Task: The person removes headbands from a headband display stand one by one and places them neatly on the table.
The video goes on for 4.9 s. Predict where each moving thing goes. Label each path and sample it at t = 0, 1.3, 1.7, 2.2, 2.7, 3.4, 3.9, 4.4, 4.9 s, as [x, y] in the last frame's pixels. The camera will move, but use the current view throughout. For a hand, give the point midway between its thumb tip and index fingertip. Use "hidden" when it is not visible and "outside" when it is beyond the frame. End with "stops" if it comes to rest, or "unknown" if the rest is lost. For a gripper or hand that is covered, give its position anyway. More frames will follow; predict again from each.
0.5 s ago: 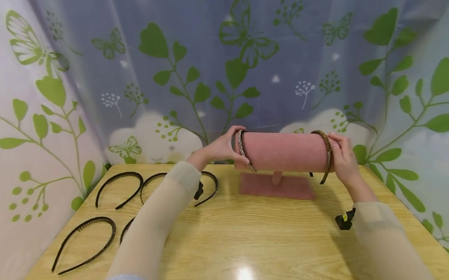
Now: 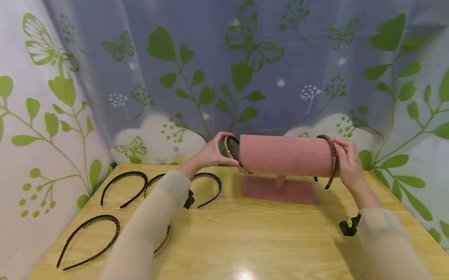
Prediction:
silver rhinestone headband: [232, 153] [191, 190] [192, 212] [201, 235] [207, 244] [205, 248] [203, 251] [196, 253] [191, 247]
left hand: [235, 148] [205, 181] [211, 200] [224, 221] [229, 235] [235, 222] [227, 225] [212, 220] [196, 215]

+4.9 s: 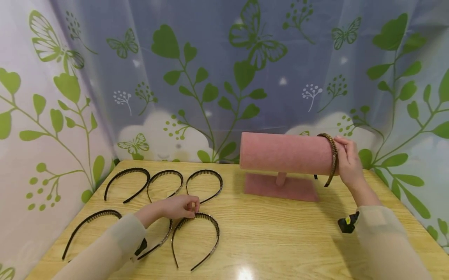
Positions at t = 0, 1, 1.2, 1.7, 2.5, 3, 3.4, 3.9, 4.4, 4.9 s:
silver rhinestone headband: [196, 239] [196, 223] stops
gold beaded headband: [333, 156] [333, 156] [333, 156] [333, 156] [333, 156] [333, 157] [335, 157] [327, 158] [308, 156] [286, 155]
left hand: [198, 211] [204, 197] [219, 188] [266, 163] [311, 141] [329, 142] [329, 147] [322, 148] [304, 148] [284, 149]

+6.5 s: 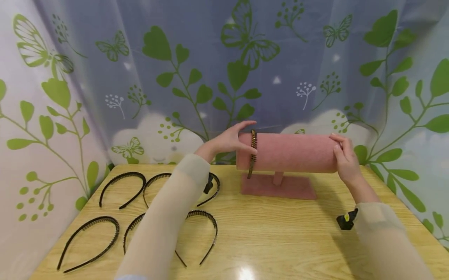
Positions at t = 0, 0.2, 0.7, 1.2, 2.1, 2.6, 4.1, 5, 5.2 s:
gold beaded headband: [253, 152] [255, 152] [255, 151] [249, 150] [242, 151] [229, 153] [250, 206] [266, 238] [266, 237]
left hand: [256, 137] [258, 140] [256, 142] [250, 143] [241, 142] [229, 147] [257, 200] [278, 242] [278, 242]

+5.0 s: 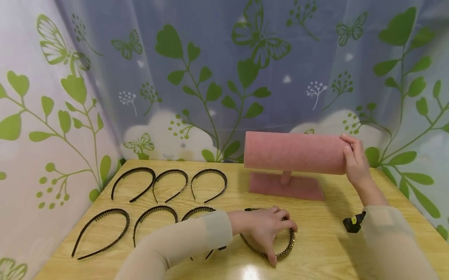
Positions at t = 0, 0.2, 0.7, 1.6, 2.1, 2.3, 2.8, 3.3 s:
gold beaded headband: [272, 236] [272, 236] [268, 240] [276, 250] [284, 244] [278, 240] [261, 232] [259, 231]
left hand: [285, 241] [285, 241] [293, 231] [286, 224] [271, 215] [264, 214] [250, 208] [250, 201]

